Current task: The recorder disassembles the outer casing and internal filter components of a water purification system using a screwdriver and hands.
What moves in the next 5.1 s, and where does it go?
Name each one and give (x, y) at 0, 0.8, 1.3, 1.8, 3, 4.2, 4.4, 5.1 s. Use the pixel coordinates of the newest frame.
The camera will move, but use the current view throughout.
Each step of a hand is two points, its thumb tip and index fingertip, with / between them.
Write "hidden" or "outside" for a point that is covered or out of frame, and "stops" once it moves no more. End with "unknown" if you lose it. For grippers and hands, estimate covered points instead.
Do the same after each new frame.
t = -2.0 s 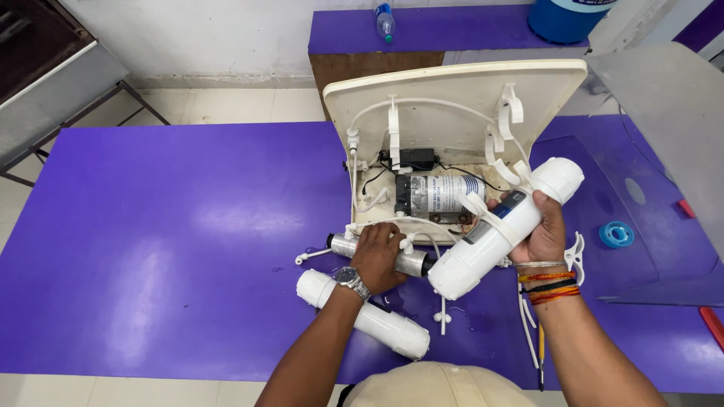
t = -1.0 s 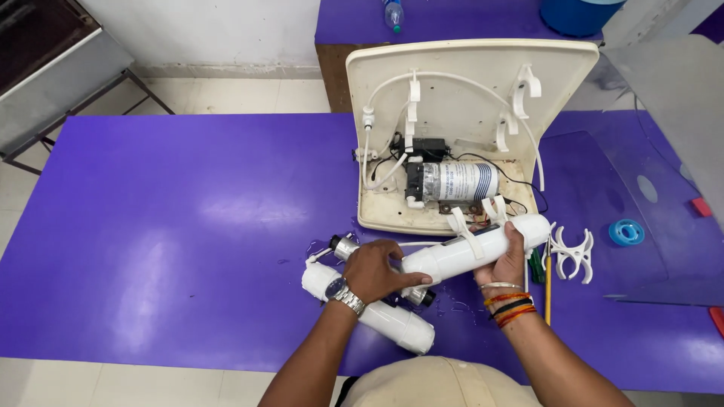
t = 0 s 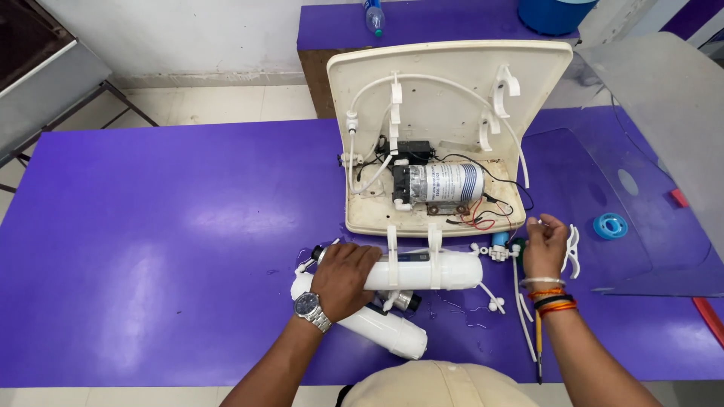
white filter cartridge with clips: (405, 270) (421, 266) (421, 268) (438, 268) stops
cream purifier housing with pump: (441, 138) (442, 136) (438, 132) (443, 131) (413, 107) (405, 98) (394, 99) (374, 104)
blue solenoid valve: (499, 244) (499, 244) (499, 244) (499, 244) (464, 221) (424, 232) (435, 230) (434, 229)
left hand: (369, 291)/(377, 250) (396, 283)/(414, 249) (396, 282)/(415, 251) (405, 241)/(404, 220) (428, 224)/(451, 167) (455, 200)/(454, 137) (451, 186)/(457, 139) (454, 171)/(453, 146)
right hand: (533, 219)/(540, 216) (514, 204)/(511, 208) (515, 203)/(510, 208) (511, 210)/(505, 215) (511, 141)/(529, 144) (476, 173)/(478, 153) (477, 175)/(479, 156) (472, 168)/(475, 153)

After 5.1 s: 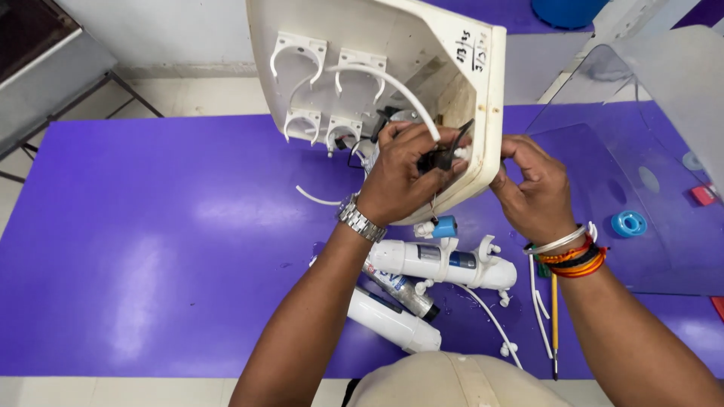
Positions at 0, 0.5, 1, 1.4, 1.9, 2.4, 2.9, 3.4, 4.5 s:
cream purifier housing with pump: (382, 96) (379, 102) (376, 97) (376, 90) (372, 90) (369, 86) (370, 86) (376, 88) (378, 94)
small white float valve: hidden hidden hidden (480, 183) (485, 173) (485, 170) (487, 168) (495, 169) (496, 171)
blue solenoid valve: (440, 227) (423, 238) (417, 233) (408, 235) hidden hidden hidden hidden hidden
left hand: (462, 168)/(462, 143) (460, 164)/(463, 143) (456, 144)/(449, 147) (459, 154)/(456, 137) (447, 156)/(445, 148) (447, 149)/(445, 150) (447, 153)/(440, 154) (455, 153)/(449, 142) (457, 153)/(449, 148)
right hand: (480, 166)/(484, 150) (481, 168)/(482, 154) (475, 166)/(478, 153) (478, 170)/(482, 156) (469, 176)/(471, 158) (470, 176)/(472, 156) (469, 179)/(469, 155) (477, 174)/(483, 153) (475, 174)/(480, 155)

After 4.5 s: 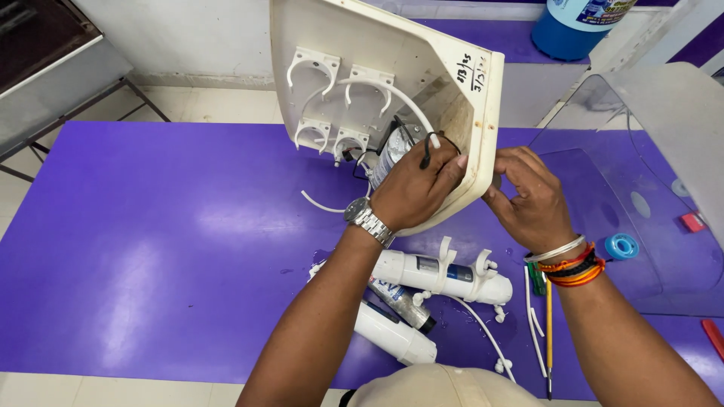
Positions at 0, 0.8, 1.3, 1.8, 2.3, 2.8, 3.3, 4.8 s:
cream purifier housing with pump: (390, 107) (386, 104) (383, 103) (380, 99) (383, 101) (390, 112) (376, 104) (441, 128)
small white float valve: (497, 184) (496, 184) (496, 182) (495, 181) (495, 185) (498, 186) (495, 200) (504, 333)
left hand: (461, 166)/(453, 161) (462, 156)/(456, 159) (447, 157)/(453, 144) (460, 168)/(456, 155) (464, 162)/(465, 158) (467, 164)/(461, 156) (449, 148)/(441, 161) (431, 256)/(435, 223)
right hand: (477, 186)/(483, 168) (477, 188)/(483, 169) (481, 185)/(487, 168) (481, 185)/(486, 161) (480, 190)/(484, 169) (480, 189)/(489, 169) (488, 198)/(496, 184) (542, 203)/(548, 187)

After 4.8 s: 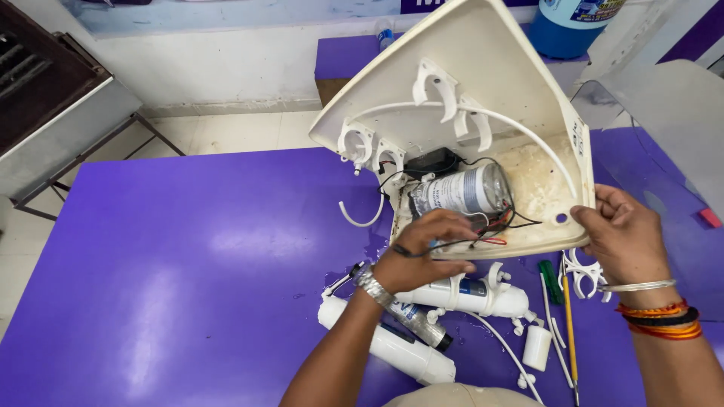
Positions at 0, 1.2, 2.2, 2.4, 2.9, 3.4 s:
white filter cartridge without clips: (387, 343) (387, 343) (400, 327) (397, 331) (406, 341) (415, 340)
cream purifier housing with pump: (464, 141) (459, 163) (466, 163) stops
long white tube: (510, 354) (510, 354) (500, 329) (515, 340) (517, 332) (517, 332)
left hand: (470, 272)/(470, 238) (369, 117)/(354, 105) (381, 315)/(375, 299) (393, 332)/(390, 314) (436, 356)/(435, 336) (436, 354)/(439, 338)
right hand: (574, 209)/(577, 192) (526, 226)/(528, 221) (518, 376)/(526, 344) (531, 368)/(524, 355) (602, 354)/(601, 349) (571, 346)/(574, 329)

